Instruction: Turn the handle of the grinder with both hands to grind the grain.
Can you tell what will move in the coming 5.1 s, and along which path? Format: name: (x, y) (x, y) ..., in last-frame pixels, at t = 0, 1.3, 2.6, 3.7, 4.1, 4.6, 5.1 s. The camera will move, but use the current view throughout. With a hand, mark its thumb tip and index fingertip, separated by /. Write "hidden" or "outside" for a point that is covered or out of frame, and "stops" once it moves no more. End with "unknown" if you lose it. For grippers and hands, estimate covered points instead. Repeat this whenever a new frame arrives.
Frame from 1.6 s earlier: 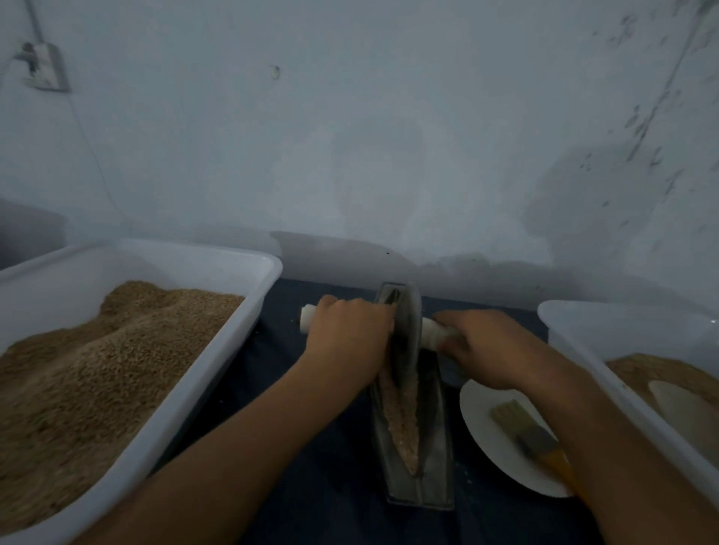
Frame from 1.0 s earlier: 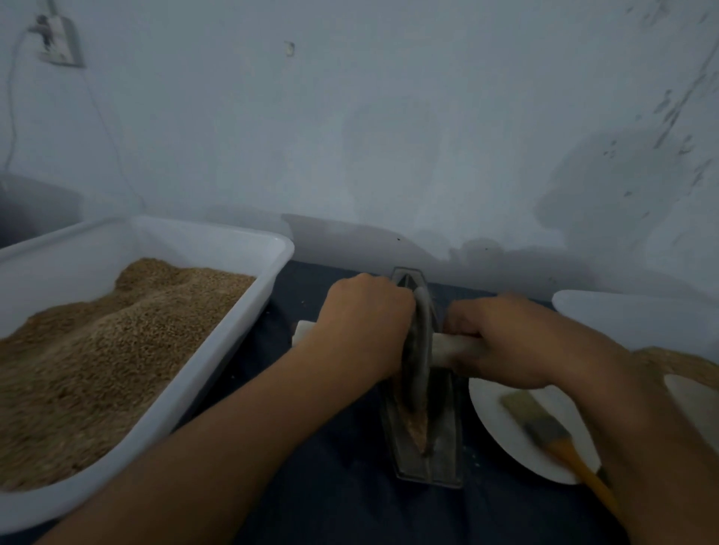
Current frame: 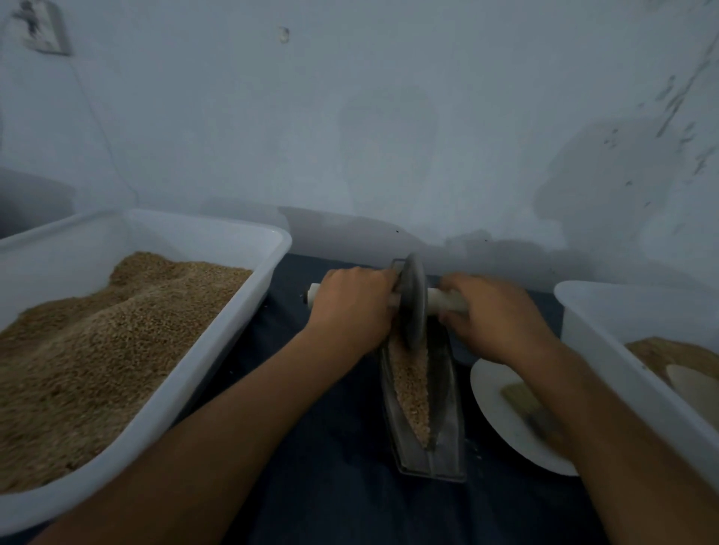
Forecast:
metal grinding wheel with white handles: (412, 301) (414, 311) (421, 326) (415, 306) (432, 358) (414, 305) (422, 330)
left hand: (390, 297)/(394, 287) (391, 307)/(388, 299) (395, 315)/(390, 314) (394, 314)/(393, 298) (408, 350)/(399, 334) (393, 310)/(395, 300) (397, 326)/(390, 320)
right hand: (441, 315)/(436, 294) (438, 318)/(440, 309) (440, 336)/(465, 325) (440, 307)/(442, 305) (456, 390)/(463, 346) (435, 311)/(439, 306) (444, 344)/(448, 329)

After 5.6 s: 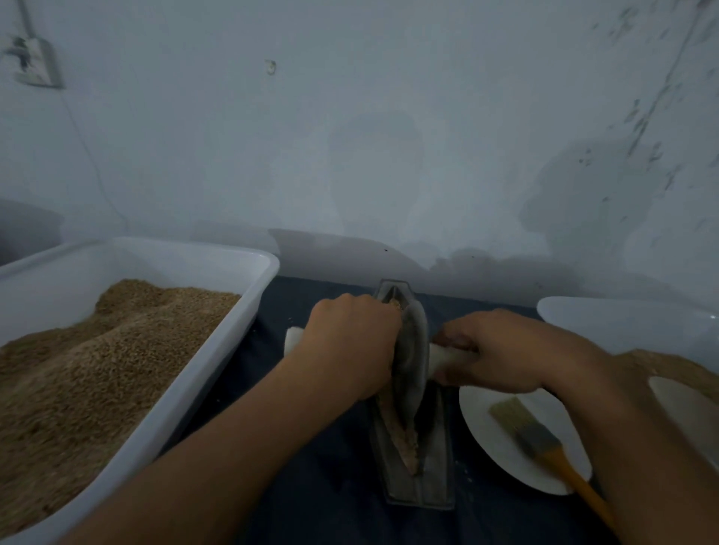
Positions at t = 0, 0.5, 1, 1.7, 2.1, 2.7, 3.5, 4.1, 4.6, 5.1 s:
metal grinding wheel with white handles: (411, 356) (398, 322) (413, 375) (400, 323) (407, 373) (405, 322) (415, 373) (399, 317) (410, 378) (402, 323)
left hand: (383, 347)/(379, 339) (382, 324)/(382, 310) (395, 356)/(380, 347) (378, 324)/(379, 313) (388, 361)/(376, 352) (387, 324)/(389, 310) (392, 357)/(380, 350) (386, 328)/(390, 308) (392, 369)/(380, 357) (381, 333)/(386, 315)
right hand: (433, 376)/(439, 364) (423, 323)/(425, 310) (443, 407)/(456, 365) (421, 333)/(419, 315) (433, 393)/(442, 362) (428, 323)/(423, 318) (441, 400)/(439, 364) (424, 321)/(421, 310) (435, 402)/(445, 362) (423, 327)/(426, 321)

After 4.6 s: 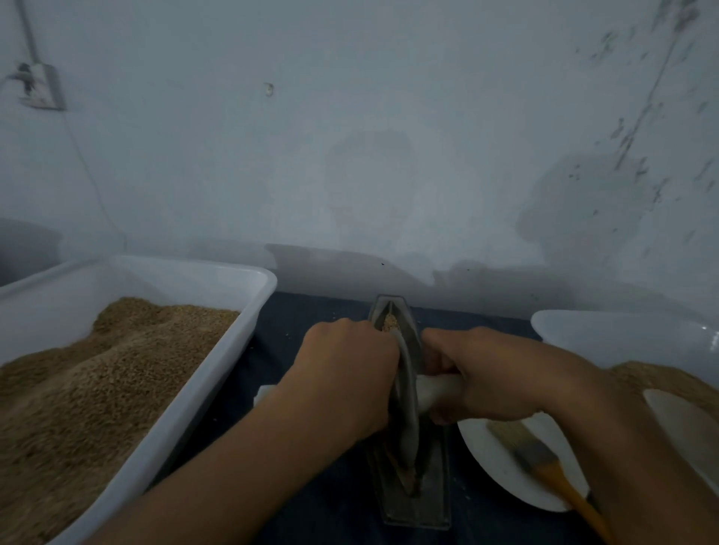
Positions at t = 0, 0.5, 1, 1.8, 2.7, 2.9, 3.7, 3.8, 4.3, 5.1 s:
metal grinding wheel with white handles: (406, 394) (398, 339) (406, 363) (399, 337) (412, 385) (401, 355) (405, 388) (405, 390) (400, 341) (404, 378)
left hand: (388, 386)/(375, 374) (377, 349)/(382, 330) (379, 363)/(372, 343) (372, 357)/(380, 321) (378, 373)/(371, 370) (364, 361)/(364, 347) (372, 377)/(362, 374) (372, 381)/(363, 377) (370, 350)/(373, 326) (372, 372)/(369, 365)
right hand: (431, 419)/(440, 378) (418, 342)/(421, 336) (428, 371)/(433, 359) (426, 340)/(426, 333) (439, 407)/(435, 378) (431, 365)/(437, 353) (440, 410)/(449, 384) (442, 411)/(449, 385) (425, 355)/(424, 334) (437, 393)/(443, 380)

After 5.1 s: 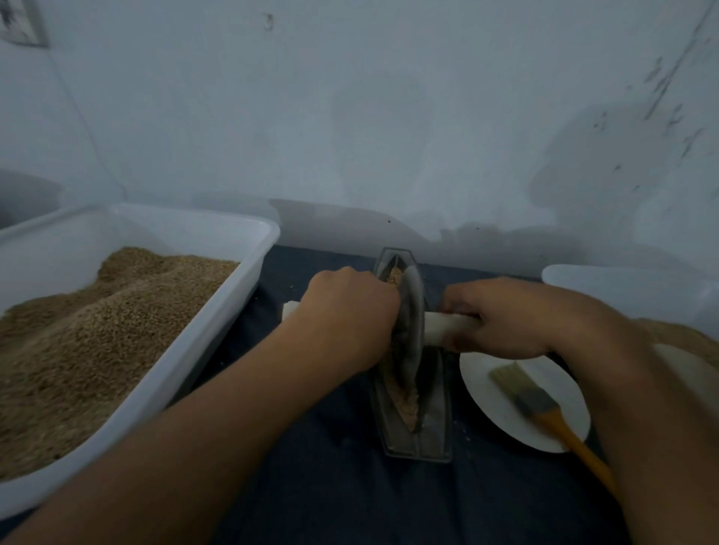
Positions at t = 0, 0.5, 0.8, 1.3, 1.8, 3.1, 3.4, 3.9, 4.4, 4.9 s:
metal grinding wheel with white handles: (409, 326) (403, 300) (407, 331) (404, 296) (407, 314) (412, 334) (406, 321) (398, 288) (420, 338) (402, 285)
left hand: (377, 319)/(374, 312) (369, 306)/(372, 288) (374, 323)/(371, 317) (372, 302)/(375, 284) (382, 314)/(379, 301) (382, 326)/(382, 319) (379, 318)/(377, 309) (378, 298)/(381, 275) (397, 332)/(389, 320) (383, 296)/(388, 274)
right hand: (443, 341)/(449, 328) (432, 311)/(434, 291) (441, 352)/(449, 326) (430, 301)/(429, 279) (435, 333)/(449, 309) (438, 352)/(452, 322) (431, 328)/(447, 321) (426, 284)/(426, 272) (443, 358)/(461, 326) (432, 278)/(430, 272)

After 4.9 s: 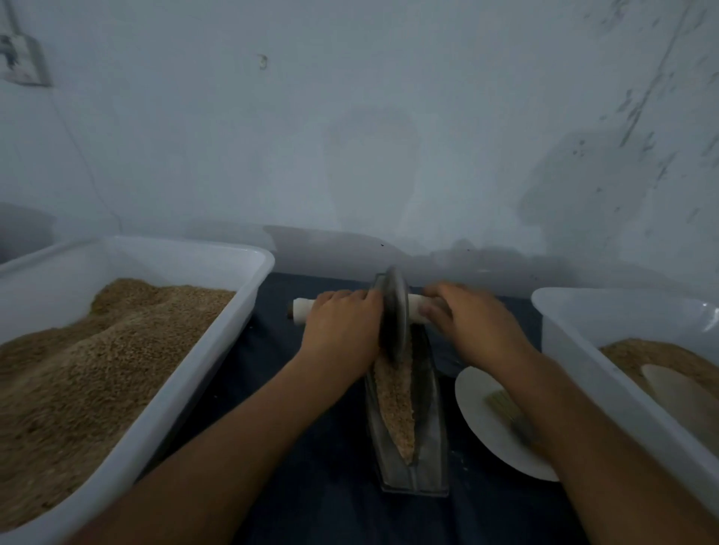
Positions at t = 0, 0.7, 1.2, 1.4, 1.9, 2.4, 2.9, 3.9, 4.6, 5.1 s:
metal grinding wheel with white handles: (395, 312) (409, 368) (400, 310) (397, 315) (409, 369) (399, 318) (394, 315) (398, 320) (407, 360) (390, 319)
left hand: (377, 324)/(382, 301) (388, 366)/(380, 354) (379, 327)/(390, 292) (378, 328)/(385, 300) (391, 361)/(380, 349) (382, 322)/(388, 304) (380, 312)/(382, 298) (368, 297)/(350, 310) (362, 330)/(338, 340) (358, 304)/(354, 306)
right hand: (424, 304)/(423, 299) (438, 388)/(450, 355) (426, 316)/(422, 300) (420, 321)/(420, 301) (439, 398)/(444, 358) (419, 323)/(411, 310) (409, 328)/(411, 299) (430, 298)/(437, 324) (436, 361)/(458, 353) (419, 299)/(423, 302)

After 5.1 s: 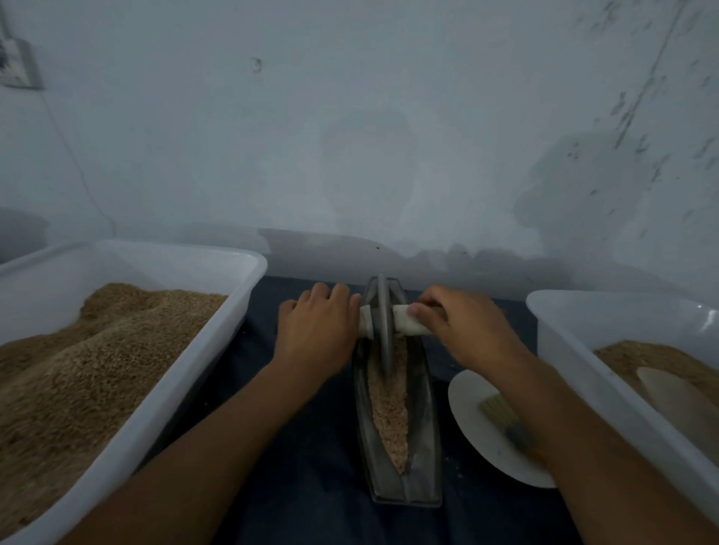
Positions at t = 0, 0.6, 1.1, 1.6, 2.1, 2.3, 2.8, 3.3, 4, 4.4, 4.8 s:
metal grinding wheel with white handles: (384, 323) (401, 354) (392, 345) (390, 325) (401, 358) (402, 347) (398, 329) (394, 319) (397, 320) (387, 328) (398, 347)
left hand: (352, 308)/(347, 310) (364, 326)/(343, 324) (358, 295)/(342, 321) (355, 301)/(335, 325) (360, 322)/(335, 344) (361, 309)/(339, 335) (363, 290)/(344, 312) (362, 281)/(344, 303) (367, 279)/(344, 305) (347, 303)/(336, 326) (353, 327)/(349, 330)
right hand: (413, 302)/(417, 305) (417, 360)/(431, 342) (411, 348)/(422, 337) (418, 303)/(442, 331) (438, 344)/(435, 347) (428, 323)/(438, 347) (431, 296)/(437, 320) (426, 286)/(436, 314) (430, 289)/(440, 315) (426, 289)/(442, 319) (445, 325)/(454, 353)

